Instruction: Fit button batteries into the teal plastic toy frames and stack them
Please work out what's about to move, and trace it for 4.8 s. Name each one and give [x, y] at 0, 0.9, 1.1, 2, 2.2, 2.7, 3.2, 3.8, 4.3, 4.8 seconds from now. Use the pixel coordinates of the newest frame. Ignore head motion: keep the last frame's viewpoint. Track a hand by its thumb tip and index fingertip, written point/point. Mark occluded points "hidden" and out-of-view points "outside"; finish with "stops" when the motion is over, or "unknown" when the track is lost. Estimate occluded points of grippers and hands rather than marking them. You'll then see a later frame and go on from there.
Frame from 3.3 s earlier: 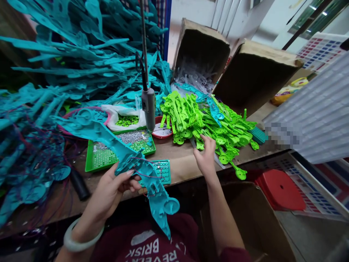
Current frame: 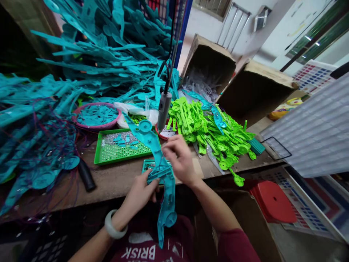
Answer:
teal plastic toy frame with wires: [161, 170] [159, 168] [160, 174] [138, 144] [144, 145] [126, 173] [113, 186] [111, 160] [122, 159] [124, 161]
silver button battery: hidden hidden hidden hidden hidden hidden hidden [154, 166] [135, 184] [136, 187]
left hand: [160, 178]/[158, 179] [163, 176]/[159, 176] [163, 181]/[159, 181] [145, 150]/[139, 153] [149, 151]/[141, 153] [127, 177]/[121, 174] [131, 211]/[131, 211] [115, 172]/[134, 178] [133, 171]/[136, 169] [135, 173]/[137, 172]
right hand: [166, 149]/[165, 152] [162, 182]/[156, 180] [169, 176]/[163, 175] [166, 186]/[159, 181] [193, 177]/[187, 176] [183, 169]/[180, 170] [160, 174]/[159, 175] [155, 172]/[155, 174] [137, 186]/[136, 186] [140, 188]/[135, 187]

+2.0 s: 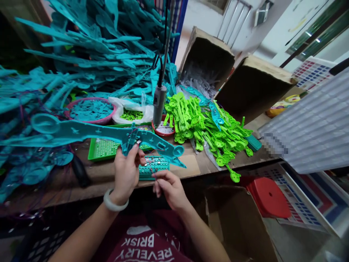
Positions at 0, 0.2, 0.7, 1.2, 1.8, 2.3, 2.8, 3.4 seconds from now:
teal plastic toy frame with wires: [133, 138] [139, 140] [120, 168] [106, 181] [104, 155] [116, 154] [119, 156] [109, 153]
silver button battery: hidden hidden hidden hidden [150, 162] [129, 179] [130, 181] [126, 175]
left hand: [140, 144]/[134, 147] [143, 146]/[136, 148] [121, 172]/[115, 168] [125, 206]/[126, 206] [108, 167]/[129, 173] [128, 166]/[131, 164] [129, 168]/[132, 168] [123, 163]/[134, 169]
right hand: [161, 180]/[154, 176] [188, 172]/[183, 171] [179, 164]/[176, 165] [156, 169]/[155, 171] [151, 168]/[152, 170] [132, 181]/[130, 181] [134, 182]/[129, 182] [147, 157]/[148, 159]

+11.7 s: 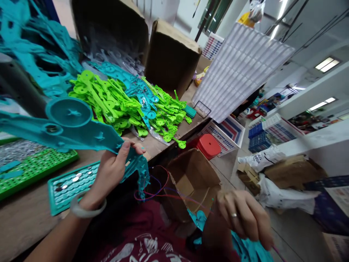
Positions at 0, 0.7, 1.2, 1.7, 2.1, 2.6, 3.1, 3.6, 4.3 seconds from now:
teal plastic toy frame with wires: [130, 156] [139, 170] [119, 165] [88, 170] [81, 185] [82, 181] [82, 180] [86, 178] [90, 172]
left hand: [131, 139]/[140, 146] [157, 171]/[159, 170] [134, 155]/[137, 166] [94, 168]/[103, 164] [68, 183]/[74, 193] [72, 179]/[81, 185] [83, 187]/[87, 180] [86, 183]/[88, 175] [93, 180]/[91, 172]

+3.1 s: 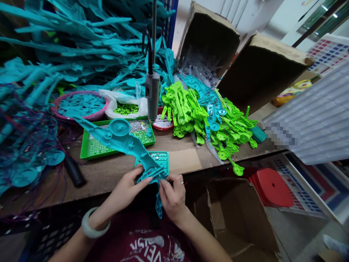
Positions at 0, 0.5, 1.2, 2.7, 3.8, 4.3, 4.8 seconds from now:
teal plastic toy frame with wires: [152, 170] [155, 169] [159, 167] [138, 171] [140, 146] [136, 154] [112, 161]
left hand: [152, 176]/[154, 171] [155, 175]/[155, 168] [158, 174]/[157, 165] [141, 178]/[136, 167] [139, 160]/[133, 145] [142, 171]/[148, 159] [128, 178]/[133, 170]
right hand: [163, 183]/[160, 181] [162, 180]/[159, 179] [168, 161]/[167, 161] [275, 201]/[260, 193] [145, 184]/[148, 176] [141, 189]/[143, 180] [131, 204]/[130, 196]

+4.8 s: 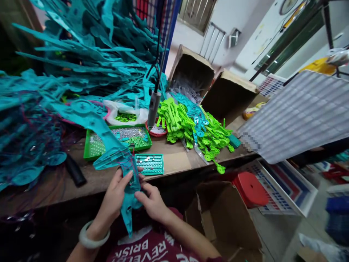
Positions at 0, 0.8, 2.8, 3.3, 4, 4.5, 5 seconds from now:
teal plastic toy frame with wires: [118, 156] [129, 159] [132, 149] [110, 164] [75, 187] [103, 168] [114, 164]
left hand: [134, 169]/[135, 165] [138, 173]/[141, 171] unknown
right hand: [134, 193]/[131, 190] [146, 149]/[146, 146] [139, 157]/[128, 156] unknown

